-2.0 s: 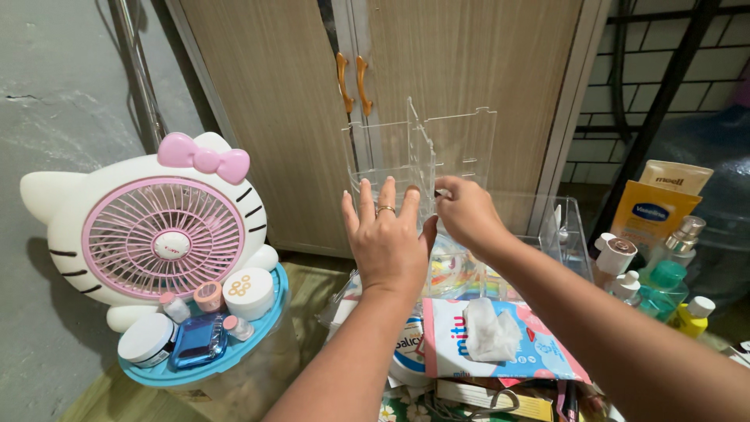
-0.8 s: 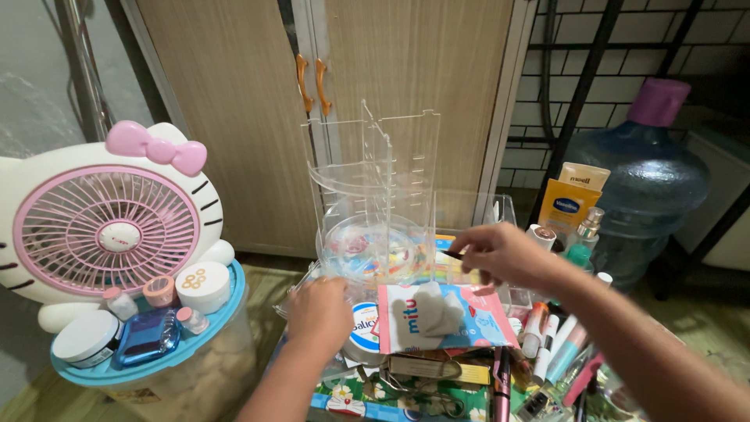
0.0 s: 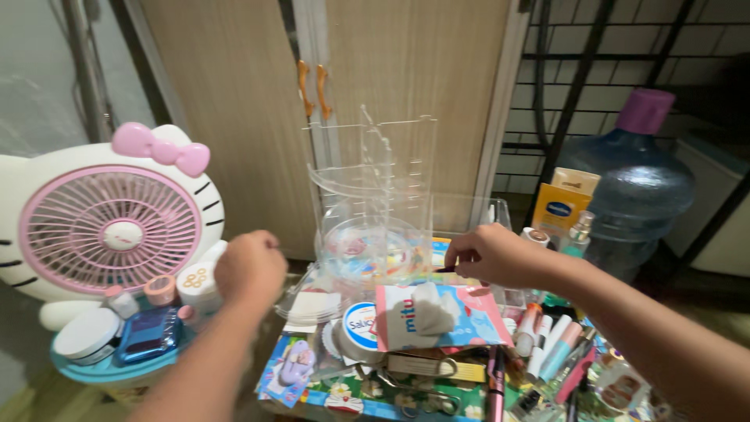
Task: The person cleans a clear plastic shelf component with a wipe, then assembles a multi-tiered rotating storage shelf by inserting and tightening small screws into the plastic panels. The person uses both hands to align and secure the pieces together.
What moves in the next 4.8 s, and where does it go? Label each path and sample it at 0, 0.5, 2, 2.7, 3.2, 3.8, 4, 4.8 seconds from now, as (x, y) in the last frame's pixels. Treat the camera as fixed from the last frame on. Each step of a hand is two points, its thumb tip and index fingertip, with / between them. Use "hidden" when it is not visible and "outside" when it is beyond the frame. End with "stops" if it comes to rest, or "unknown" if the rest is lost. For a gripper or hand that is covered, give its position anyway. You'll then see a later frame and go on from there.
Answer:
clear rotating organizer tower: (373, 202) (373, 202) (373, 202) (373, 202) (377, 183) stops
black tweezers: (446, 270) (371, 260) (433, 226) (447, 226) (421, 194) (401, 182) (402, 186) (403, 189)
small clear fastener ring: hidden hidden (415, 224) (432, 224) (407, 188) (388, 180) (389, 183) hidden
left hand: (273, 251)/(276, 246) (181, 274)/(180, 270) (409, 222)/(412, 220) (425, 224)/(427, 221) (392, 220)/(376, 168) (380, 219)/(377, 176) (402, 225)/(380, 179) (427, 240)/(384, 174)
right hand: (461, 271)/(454, 268) (383, 262)/(377, 258) (443, 233)/(434, 228) (458, 233)/(448, 226) (429, 197)/(422, 190) (408, 185)/(401, 179) (411, 186)/(404, 183) (414, 186)/(404, 187)

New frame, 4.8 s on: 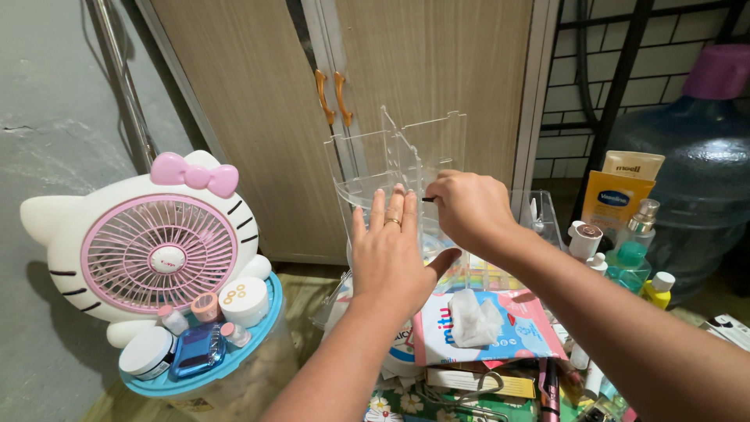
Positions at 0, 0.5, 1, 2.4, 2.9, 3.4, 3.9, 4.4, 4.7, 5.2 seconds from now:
clear rotating organizer tower: (401, 193) (398, 193) (395, 203) (405, 209) (395, 207) stops
black tweezers: (429, 199) (434, 211) (492, 206) (468, 197) (530, 305) (524, 342) (521, 343) (525, 311) (489, 269) (397, 248)
stack of clear curved trays: (337, 302) (337, 302) (337, 302) (382, 330) (474, 324) (476, 330) (478, 332) (486, 340) (478, 334) (478, 334)
clear curved tray: hidden hidden hidden hidden hidden hidden hidden (476, 318) (426, 269) (361, 238)
left hand: (458, 255)/(406, 186) (449, 252)/(404, 187) (428, 216)/(431, 177) (329, 307)/(331, 310) (449, 311)/(449, 309) (446, 326)/(443, 324) (443, 327)/(444, 324) (444, 331)/(442, 321) (407, 278)/(415, 285) (360, 242)/(368, 247)
right hand: (440, 196)/(430, 197) (443, 218)/(437, 210) (492, 217)/(489, 206) (465, 206)/(462, 184) (517, 330)/(514, 315) (524, 362)/(517, 345) (518, 358)/(509, 341) (508, 315)/(512, 310) (476, 275)/(481, 269) (389, 253)/(386, 243)

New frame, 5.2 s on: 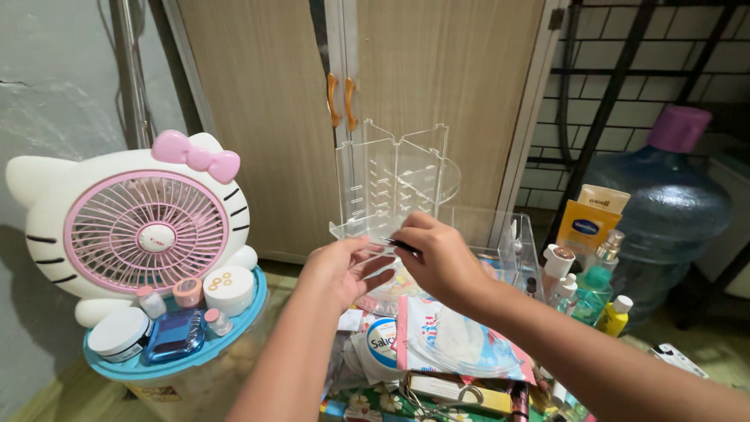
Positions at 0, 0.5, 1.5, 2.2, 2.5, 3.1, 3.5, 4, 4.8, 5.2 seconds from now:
black tweezers: (405, 246) (470, 231) (451, 217) (449, 217) (448, 218) (448, 219) (444, 228) (486, 280) (412, 294) (382, 285)
clear curved tray: (369, 234) (382, 218) (385, 207) (382, 206) (382, 202) (383, 204) (382, 205) (390, 208) stops
left hand: (365, 239)/(372, 245) (367, 217)/(370, 221) (371, 203)/(375, 209) (365, 205)/(372, 212) (365, 203)/(371, 208) (365, 201)/(371, 208) (364, 203)/(372, 214) (380, 222)/(379, 231) (218, 277)/(219, 276) (208, 277)/(215, 276)
right hand: (398, 250)/(395, 240) (456, 243)/(453, 239) (432, 227)/(435, 225) (430, 226)/(432, 226) (429, 226)/(433, 225) (429, 227)/(432, 227) (430, 235)/(428, 231) (476, 254)/(460, 260) (392, 276)/(382, 274) (359, 269)/(350, 266)

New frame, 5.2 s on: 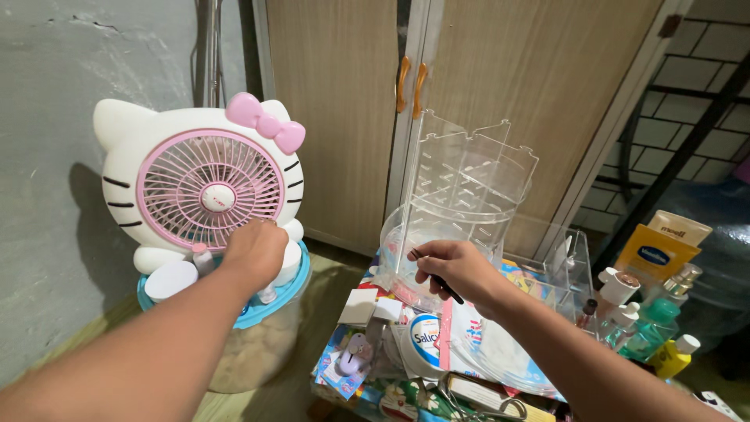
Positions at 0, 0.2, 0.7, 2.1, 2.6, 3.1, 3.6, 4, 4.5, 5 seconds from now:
black tweezers: (443, 285) (437, 284) (441, 224) (587, 244) (575, 252) (561, 245) (484, 223) (486, 214) hidden hidden
clear curved tray: (461, 207) (461, 207) (461, 207) (461, 207) (461, 207) (459, 207) (440, 193) stops
small clear fastener ring: hidden hidden hidden (570, 235) (560, 243) (545, 235) (473, 216) hidden hidden hidden
left hand: (265, 247)/(271, 247) (267, 247)/(273, 246) (406, 219)/(408, 223) (563, 236)/(564, 239) (555, 243)/(554, 245) (488, 251)/(500, 209) (474, 247)/(458, 206) stops
right hand: (421, 265)/(410, 260) (415, 266)/(403, 260) (447, 230)/(439, 224) (600, 256)/(588, 244) (587, 258)/(576, 252) (569, 249)/(564, 244) (489, 229)/(484, 223) (476, 209)/(473, 206) (483, 210)/(478, 202) (483, 205)/(479, 199)

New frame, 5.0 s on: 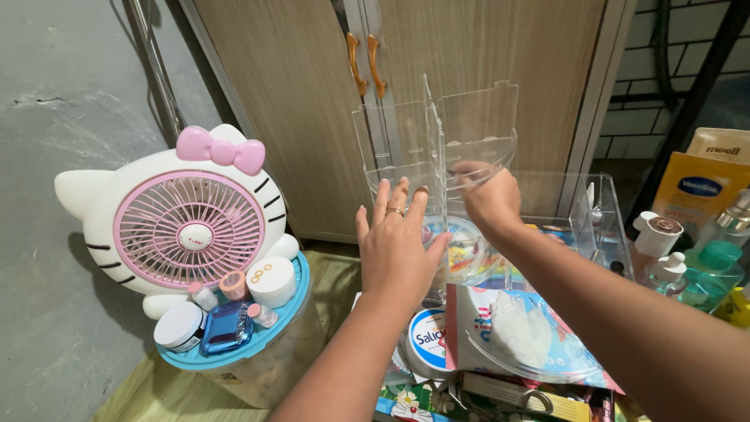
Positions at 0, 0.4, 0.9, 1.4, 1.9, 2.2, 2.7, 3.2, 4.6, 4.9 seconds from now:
black tweezers: hidden hidden (459, 194) (506, 224) (495, 240) (495, 245) (484, 228) (482, 201) hidden hidden
left hand: (447, 238)/(422, 192) (451, 241)/(422, 191) (452, 243)/(427, 191) (456, 251)/(429, 189) (460, 252)/(426, 188) stops
right hand: (461, 178)/(457, 172) (462, 184)/(454, 171) (465, 202)/(465, 195) (515, 228)/(507, 223) (500, 229)/(502, 235) (496, 236)/(503, 238) (490, 228)/(486, 230) (471, 188)/(455, 174) (467, 186)/(450, 168) (462, 184)/(441, 166)

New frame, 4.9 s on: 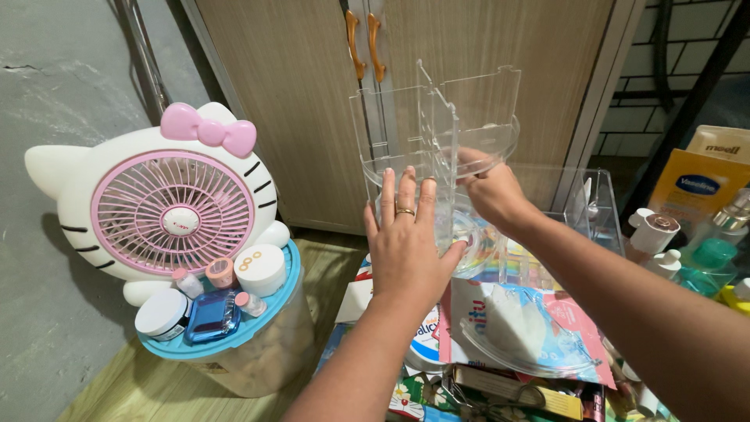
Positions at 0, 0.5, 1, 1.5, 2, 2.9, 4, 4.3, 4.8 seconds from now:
black tweezers: hidden hidden hidden hidden (468, 186) hidden (469, 211) (469, 206) (469, 217)
right hand: (462, 175)/(441, 156) (462, 174)/(446, 155) (459, 172)/(443, 162) (456, 171)/(440, 159) (456, 169)/(443, 159) (446, 155)/(443, 159) (456, 167)/(451, 162) (454, 164)/(450, 162) (463, 174)/(457, 160)

